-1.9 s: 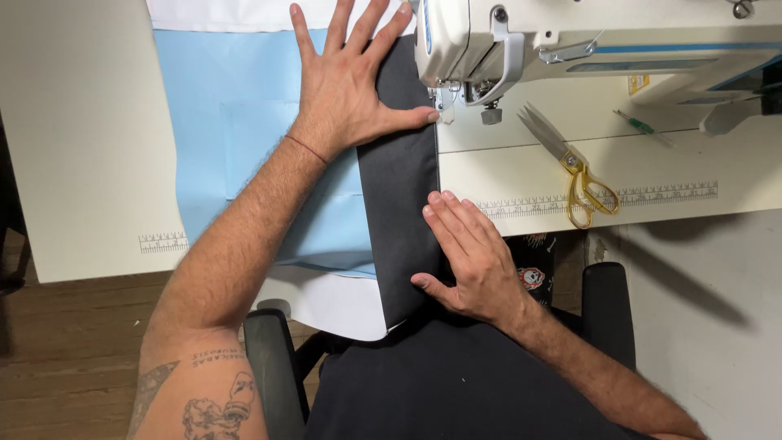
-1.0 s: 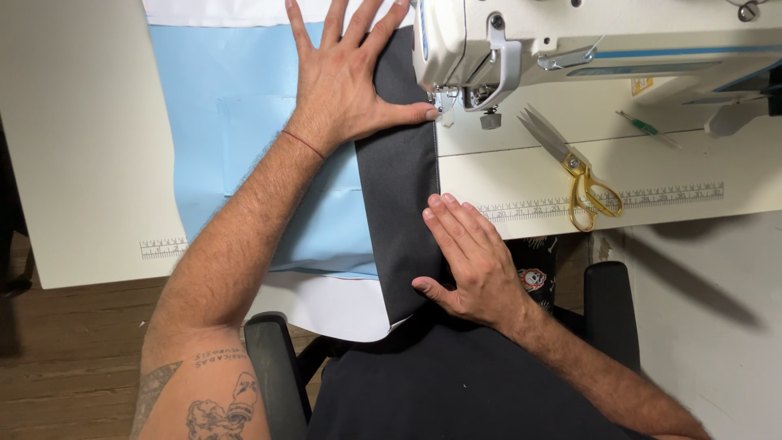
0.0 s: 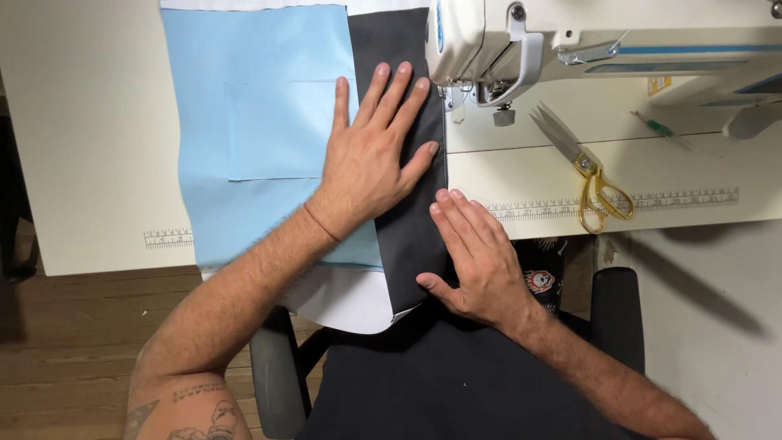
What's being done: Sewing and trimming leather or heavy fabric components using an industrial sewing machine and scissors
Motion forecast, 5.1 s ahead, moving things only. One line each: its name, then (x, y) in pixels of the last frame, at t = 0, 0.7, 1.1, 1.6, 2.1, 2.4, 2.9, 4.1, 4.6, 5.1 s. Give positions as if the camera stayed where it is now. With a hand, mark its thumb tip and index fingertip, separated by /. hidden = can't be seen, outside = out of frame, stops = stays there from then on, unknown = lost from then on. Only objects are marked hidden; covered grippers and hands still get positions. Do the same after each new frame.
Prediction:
blue, white and black fabric panel: (312, 141) (306, 134) (306, 127) (305, 121) (306, 118) (305, 113) (305, 101) (306, 95) (320, 132) (322, 135)
left hand: (434, 145)/(424, 79) (436, 147)/(423, 72) (437, 141)/(423, 67) (437, 134)/(422, 56) (437, 124)/(421, 47) (436, 119)/(421, 43) (435, 111)/(421, 35) (448, 147)/(411, 40) (444, 258)/(420, 266) (401, 238)/(398, 254)
right hand: (416, 277)/(434, 207) (414, 275)/(434, 205) (416, 278)/(435, 205) (417, 280)/(435, 204) (418, 281)/(437, 201) (418, 282)/(436, 201) (415, 281)/(435, 198) (409, 274)/(433, 205) (456, 235)/(451, 213) (451, 236)/(445, 237)

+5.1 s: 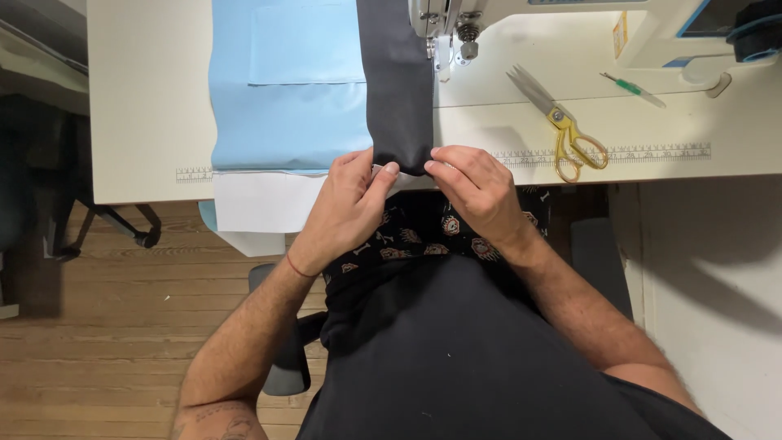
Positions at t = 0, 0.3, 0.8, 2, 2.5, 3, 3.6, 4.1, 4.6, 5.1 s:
blue, white and black fabric panel: (324, 67) (321, 66) (320, 67) (321, 42) (321, 47) (320, 45) (317, 41) (316, 37) (315, 30) (315, 22)
left hand: (389, 168)/(387, 186) (387, 163)/(382, 178) (392, 141)/(369, 168) (423, 140)/(429, 99) (436, 102)/(418, 21) (436, 101)/(420, 16) (435, 94)/(420, 9) (435, 85)/outside (435, 73)/outside (434, 79)/outside
right hand: (432, 168)/(426, 165) (423, 164)/(418, 166) (429, 168)/(423, 171) (433, 170)/(426, 164) (432, 173)/(427, 166) (432, 179)/(425, 168) (441, 184)/(426, 163) (440, 176)/(426, 153) (439, 172)/(426, 145) (439, 170)/(425, 137)

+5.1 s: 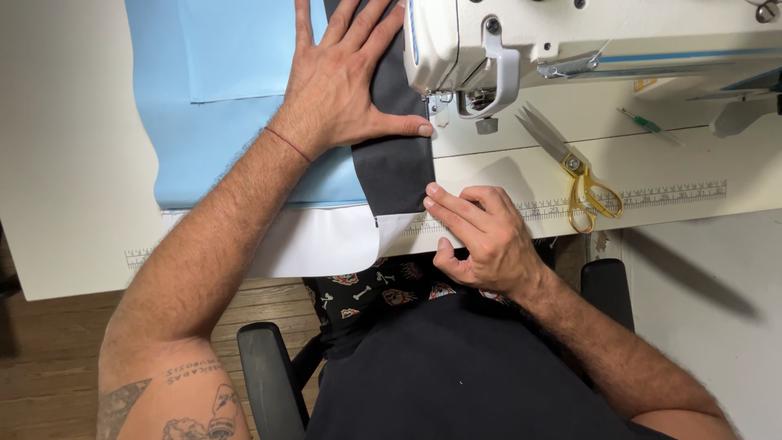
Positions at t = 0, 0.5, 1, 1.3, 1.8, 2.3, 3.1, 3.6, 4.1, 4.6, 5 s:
blue, white and black fabric panel: (279, 71) (279, 65) (276, 62) (279, 55) (285, 58) (284, 59) (278, 56) (275, 52) (271, 42) (268, 39) (266, 32)
left hand: (434, 132)/(405, 1) (432, 135)/outside (429, 135)/outside (418, 141)/(383, 36) (387, 161)/(349, 176) (379, 157)/(350, 173) (381, 155)/(405, 116) (378, 141)/(403, 103) (376, 127)/(400, 86) (374, 114)/(396, 72) (373, 103)/(396, 60)
right hand: (444, 236)/(427, 201) (444, 230)/(428, 190) (439, 226)/(428, 186) (439, 226)/(429, 182) (434, 219)/(427, 184) (432, 228)/(426, 189) (428, 230)/(427, 175) (427, 220)/(427, 164) (424, 208)/(425, 150) (418, 198)/(423, 136) (408, 181)/(421, 124)

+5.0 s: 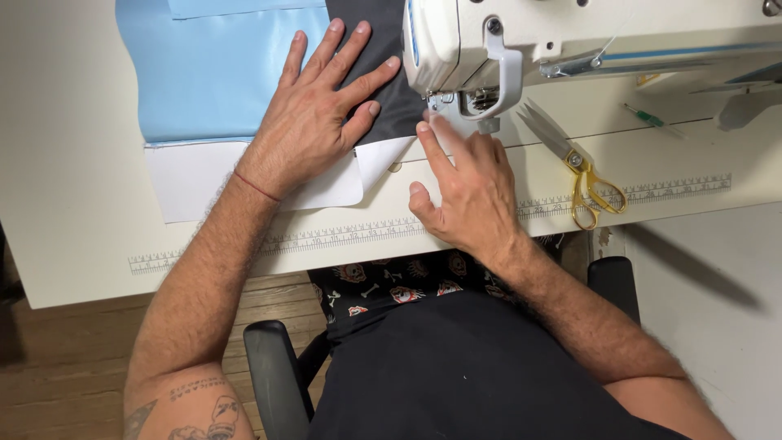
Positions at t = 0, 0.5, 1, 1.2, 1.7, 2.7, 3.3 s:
left hand: (375, 105)/(397, 61) (376, 98)/(396, 54) (390, 107)/(395, 50) (391, 107)/(394, 47) (363, 147)/(356, 148) (398, 94)/(375, 119) (379, 69)/(366, 76)
right hand: (412, 183)/(424, 125) (414, 172)/(423, 120) (421, 167)/(424, 116) (419, 166)/(423, 114) (455, 135)/(458, 115) (432, 122)/(429, 104) (433, 127)/(433, 113)

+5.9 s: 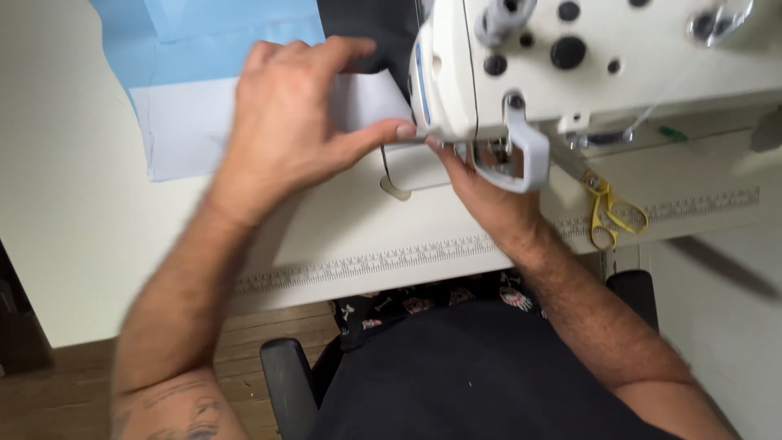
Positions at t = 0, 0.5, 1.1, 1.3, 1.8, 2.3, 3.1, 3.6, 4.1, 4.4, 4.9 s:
blue, white and black fabric panel: (263, 31) (261, 65) (257, 69) (256, 70) (261, 62) (266, 59) (263, 57) (266, 61) (263, 63) (264, 60) (213, 99)
left hand: (412, 118)/(371, 55) (390, 101)/(400, 80) (411, 129)/(405, 136) (413, 131)/(408, 141) (418, 124)/(401, 138) (419, 116)/(396, 134) (422, 114)/(406, 123) (420, 118)/(403, 134) (417, 130)/(404, 138) (413, 137)/(407, 138) (377, 182)/(376, 180)
right hand: (432, 146)/(467, 99) (449, 158)/(433, 134) (448, 164)/(443, 145) (446, 164)/(440, 143) (592, 177)/(602, 159) (749, 161)/outside (736, 169)/(737, 146) (732, 154)/(727, 142) (681, 199)/(690, 185) (604, 248)/(622, 222) (591, 246)/(608, 240)

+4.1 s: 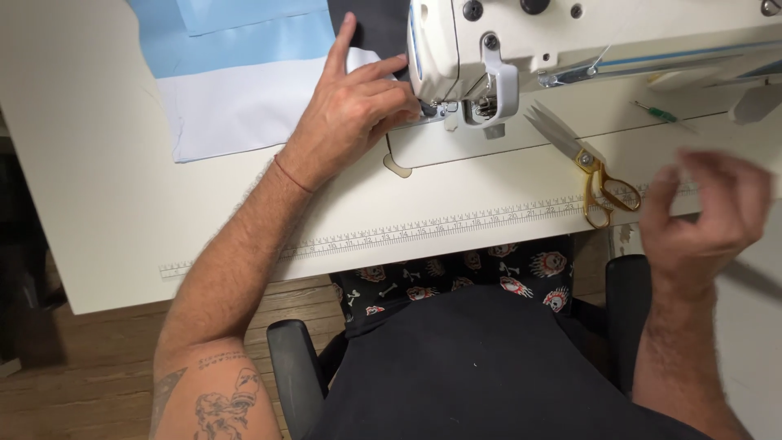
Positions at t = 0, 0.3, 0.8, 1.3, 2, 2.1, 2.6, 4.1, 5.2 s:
blue, white and black fabric panel: (279, 34) (279, 31) (234, 63) (178, 149) (157, 186) (147, 193) (132, 202) (132, 202) (99, 192)
gold-handled scissors: (590, 165) (591, 166) (589, 190) (409, 283) (408, 283) (458, 244) (512, 190) hidden hidden
left hand: (418, 106)/(406, 113) (414, 114)/(409, 113) (380, 154)/(379, 151) (341, 238)/(346, 226) (350, 227)/(353, 219) (357, 228)/(351, 220) (368, 322)/(341, 315) (378, 362)/(341, 339) outside
right hand: (668, 163)/(678, 152) (600, 220)/(616, 195) (588, 222)/(604, 216) (428, 275)/(444, 314) (415, 279)/(439, 292) (480, 250)/(508, 235) (571, 213)/(551, 193) (357, 115)/(358, 86) (260, 196)/(232, 203)

